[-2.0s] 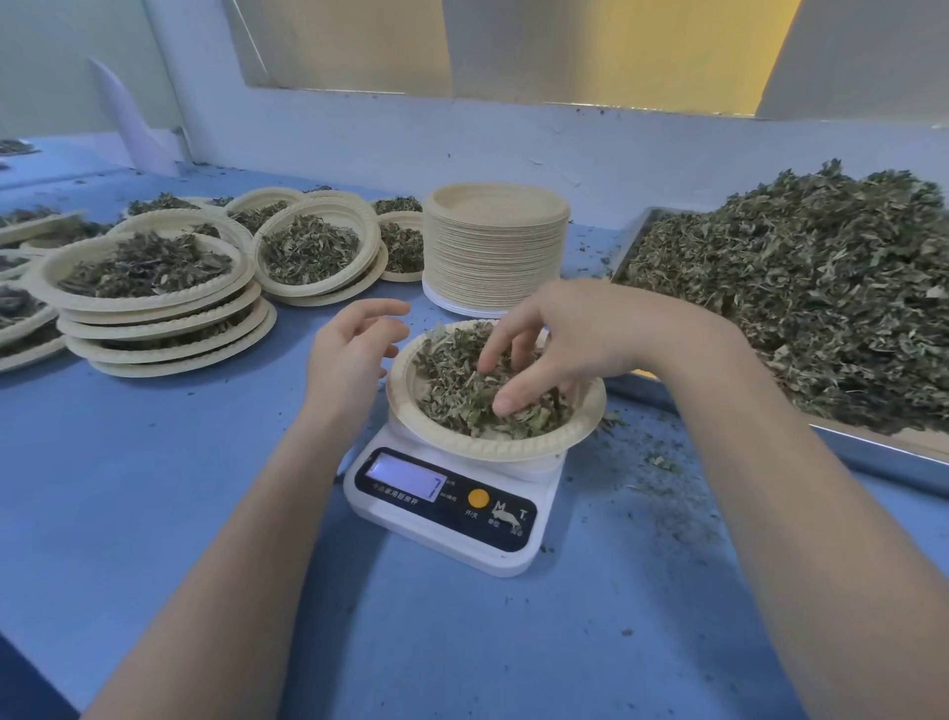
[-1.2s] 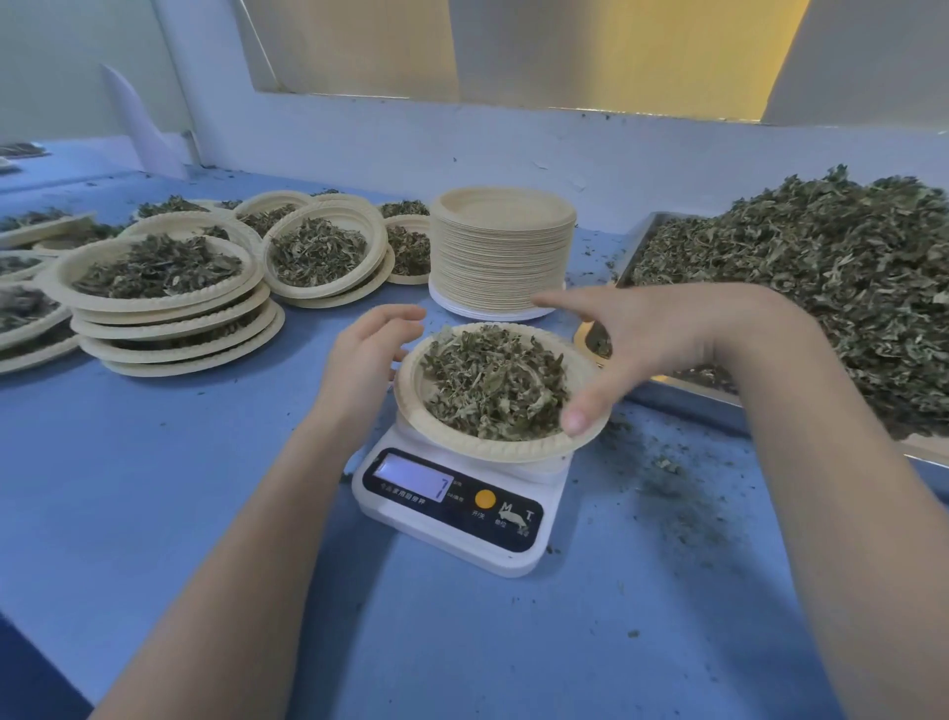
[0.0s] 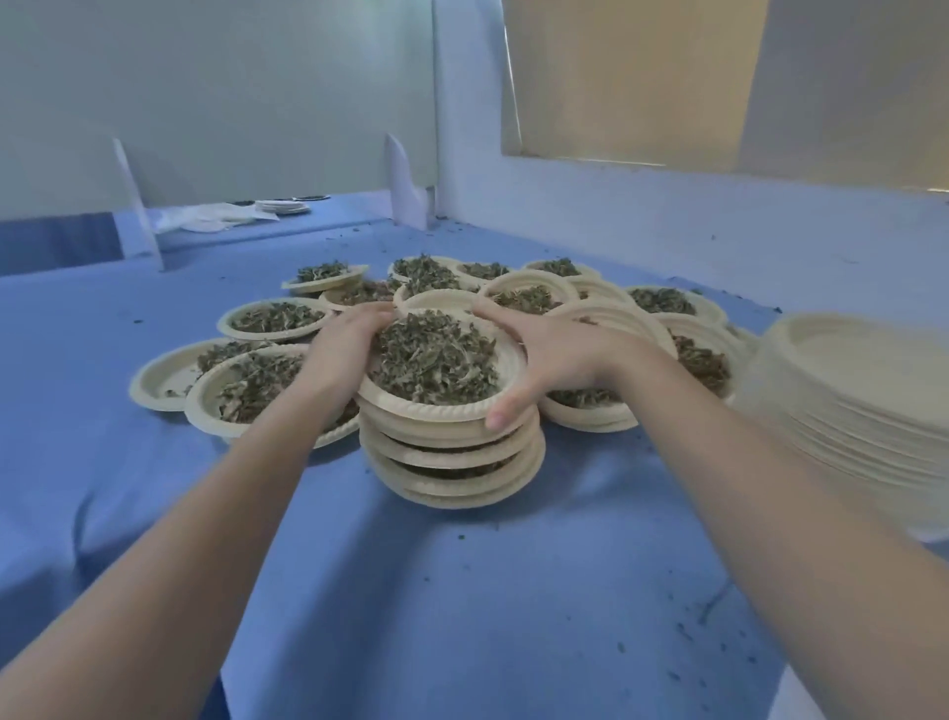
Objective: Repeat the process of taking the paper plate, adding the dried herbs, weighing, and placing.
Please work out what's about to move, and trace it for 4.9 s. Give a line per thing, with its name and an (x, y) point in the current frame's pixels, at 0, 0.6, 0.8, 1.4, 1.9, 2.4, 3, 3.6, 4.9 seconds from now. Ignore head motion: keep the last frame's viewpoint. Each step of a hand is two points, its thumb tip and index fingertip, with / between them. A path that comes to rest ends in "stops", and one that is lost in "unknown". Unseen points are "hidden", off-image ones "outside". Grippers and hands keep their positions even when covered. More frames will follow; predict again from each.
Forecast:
paper plate with dried herbs: (437, 364) (446, 378) (454, 376) stops
paper plate: (867, 364) (867, 364) (867, 364) (880, 353) (907, 350) outside outside outside outside
left hand: (386, 311)/(401, 299) (400, 291)/(397, 264) (483, 302)/(501, 263) (848, 349)/(784, 311) (794, 334)/(812, 346) (868, 389)/(906, 402) (808, 639)/(766, 536) (921, 606)/(844, 496) outside
right hand: (482, 426)/(463, 304) (500, 420)/(489, 281) (532, 425)/(507, 267) (898, 359)/(894, 308) outside outside outside outside outside

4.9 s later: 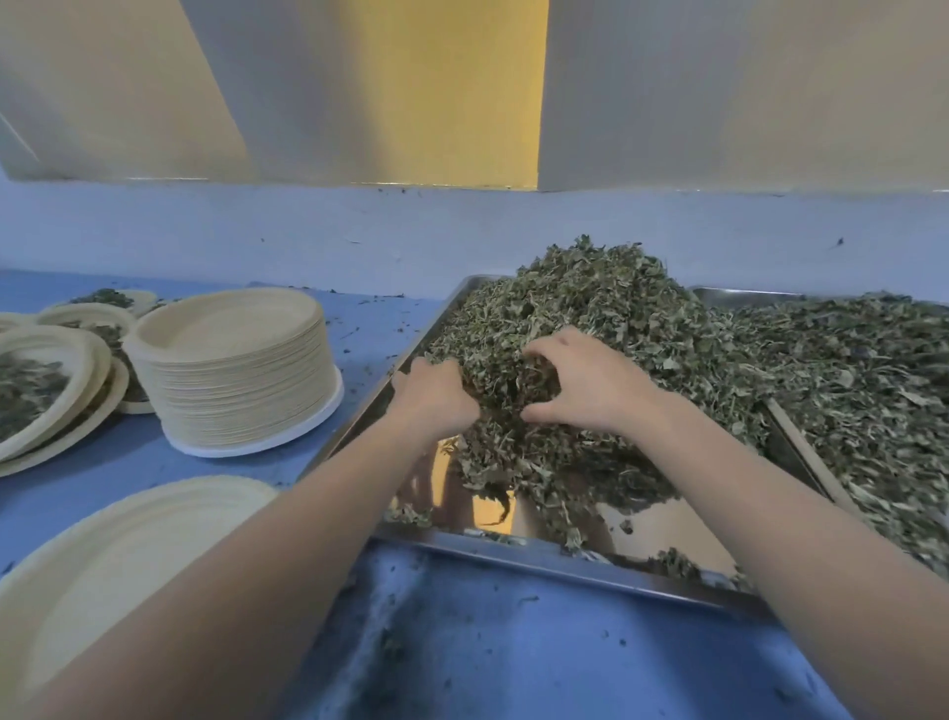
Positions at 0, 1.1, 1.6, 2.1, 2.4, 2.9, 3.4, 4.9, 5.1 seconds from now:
handful of dried herbs: (504, 389) (516, 402) (525, 397) (281, 348) (85, 531) (37, 645) stops
pinch of dried herbs: hidden hidden hidden hidden hidden hidden hidden (74, 467) (82, 443)
left hand: (451, 405)/(455, 376) (503, 448)/(501, 393) (501, 442)/(519, 383) (284, 393)/(311, 371) (102, 586)/(181, 497) (8, 492)/(70, 436) (28, 490)/(58, 450) (21, 510)/(44, 484) (22, 509)/(37, 483)
right hand: (515, 413)/(515, 344) (510, 446)/(499, 377) (513, 428)/(506, 369) (288, 372)/(304, 299) (124, 531)/(118, 456) (115, 484)/(97, 461) (37, 507)/(46, 490) (46, 460)/(50, 427) (66, 428)/(66, 400)

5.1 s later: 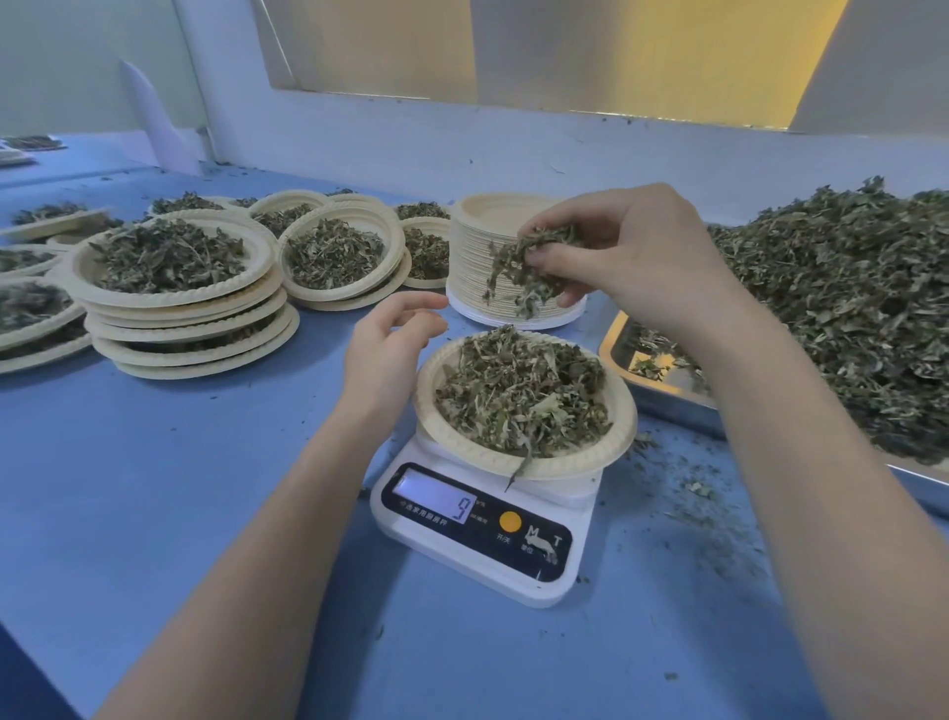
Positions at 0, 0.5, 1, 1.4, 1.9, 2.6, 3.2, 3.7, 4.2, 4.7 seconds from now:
pinch of dried herbs: (529, 267) (626, 255) hidden hidden hidden hidden hidden hidden hidden hidden
pinch of dried herbs: hidden hidden hidden (542, 295) (579, 280) hidden hidden hidden hidden hidden
pinch of dried herbs: hidden hidden hidden hidden hidden (502, 421) (566, 287) hidden hidden hidden
pinch of dried herbs: hidden hidden hidden hidden hidden hidden hidden hidden (552, 366) (541, 299)
right hand: (529, 251)/(524, 232) (621, 256)/(609, 237) (499, 402)/(479, 363) (548, 285)/(529, 276) (588, 263)/(571, 252) (493, 442)/(452, 419) (580, 281)/(546, 262) (597, 328)/(576, 291) (527, 378)/(519, 359) (539, 290)/(534, 276)

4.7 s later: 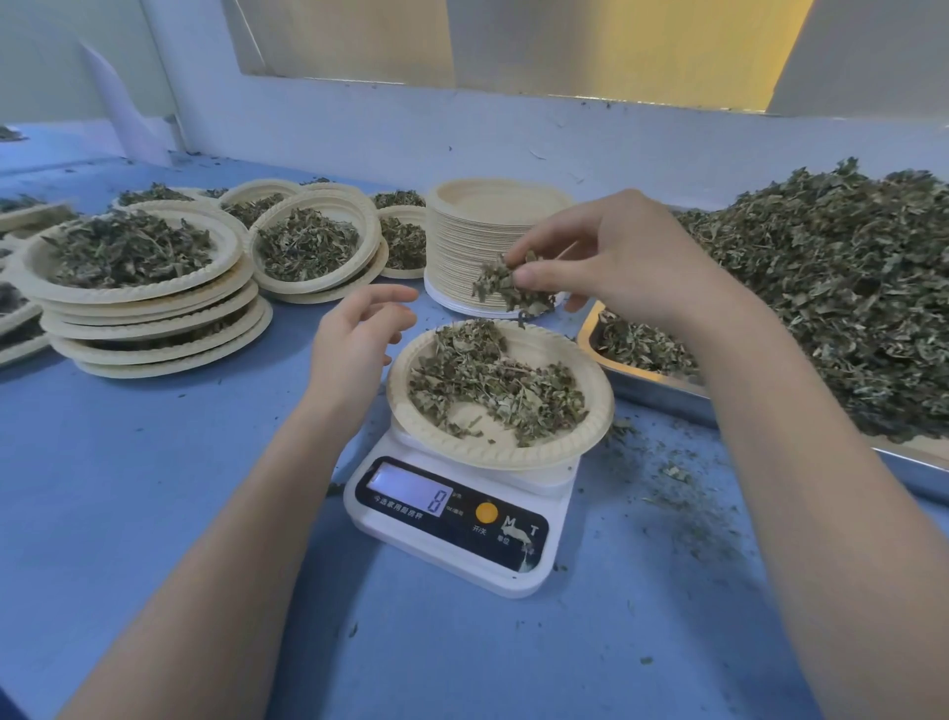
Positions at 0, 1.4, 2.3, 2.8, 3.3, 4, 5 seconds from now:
pinch of dried herbs: (515, 286) (531, 283) (539, 273) hidden hidden hidden hidden
right hand: (512, 277)/(506, 262) (505, 315)/(508, 278) (508, 280)/(515, 266) (584, 314)/(586, 297) (610, 317)/(607, 311) (551, 274)/(544, 258) (523, 289)/(522, 269)

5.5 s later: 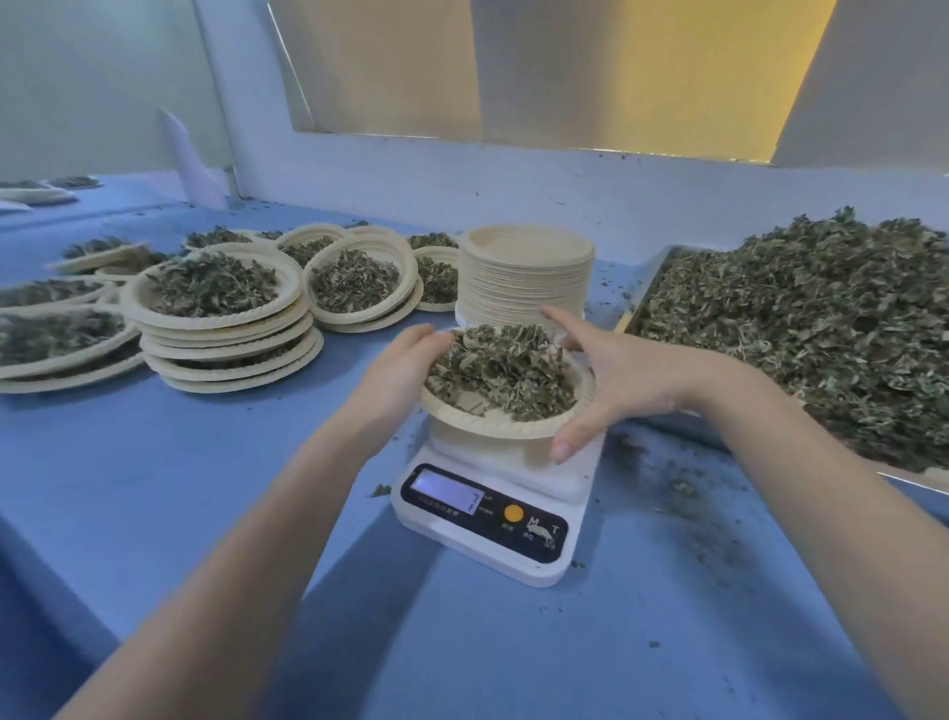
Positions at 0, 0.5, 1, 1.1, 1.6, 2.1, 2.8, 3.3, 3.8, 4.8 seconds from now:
paper plate: (504, 382) (284, 249) (228, 290) (226, 288) (212, 276) stops
paper plate: (526, 245) (526, 245) (526, 245) (526, 245) (526, 245) (531, 246) (529, 234) (523, 211) (508, 377) (515, 401)
handful of dried herbs: (501, 371) (283, 238) (223, 282) (223, 281) (212, 268) stops
left hand: (446, 326)/(437, 315) (220, 202)/(219, 201) (162, 260)/(160, 261) (162, 257)/(159, 258) (339, 217)/(331, 178) (506, 234)/(474, 223) (500, 225)/(479, 222) (455, 216)/(444, 198) (438, 382)/(420, 327) (473, 354)/(461, 308)
right hand: (552, 466)/(529, 301) (316, 293)/(307, 200) (251, 317)/(245, 242) (252, 319)/(249, 237) (318, 284)/(315, 188) (539, 264)/(543, 245) (548, 240)/(561, 191) (546, 244)/(540, 231) (534, 450)/(522, 418) (483, 395)/(482, 389)

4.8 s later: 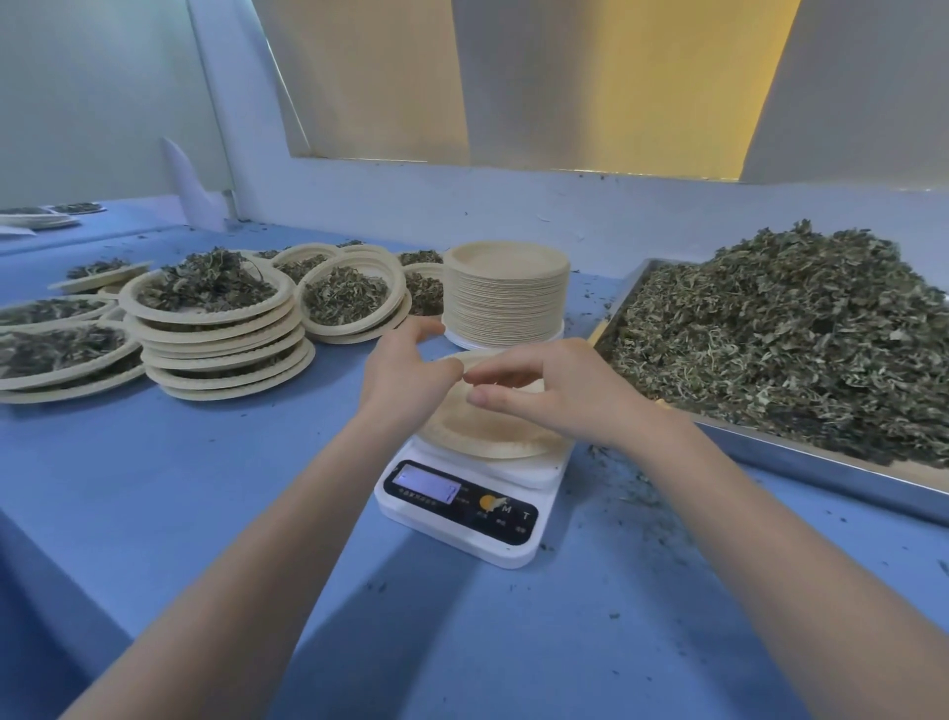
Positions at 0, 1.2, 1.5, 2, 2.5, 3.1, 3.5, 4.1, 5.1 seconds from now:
handful of dried herbs: hidden hidden hidden hidden hidden hidden (703, 372) (682, 364) (562, 298)
left hand: (454, 360)/(444, 318) (656, 360)/(676, 333) (502, 350)/(526, 310) (408, 356)/(428, 322) (421, 355)/(441, 323) (664, 355)/(671, 324) (661, 397)/(643, 381) (681, 396)/(665, 317) (552, 336)/(568, 327)
right hand: (459, 395)/(455, 387) (653, 412)/(674, 386) (514, 500)/(512, 368) (507, 517)/(486, 369) (505, 514)/(476, 354) (637, 396)/(626, 342) (728, 408)/(739, 341) (691, 401)/(669, 323) (562, 329)/(548, 288)

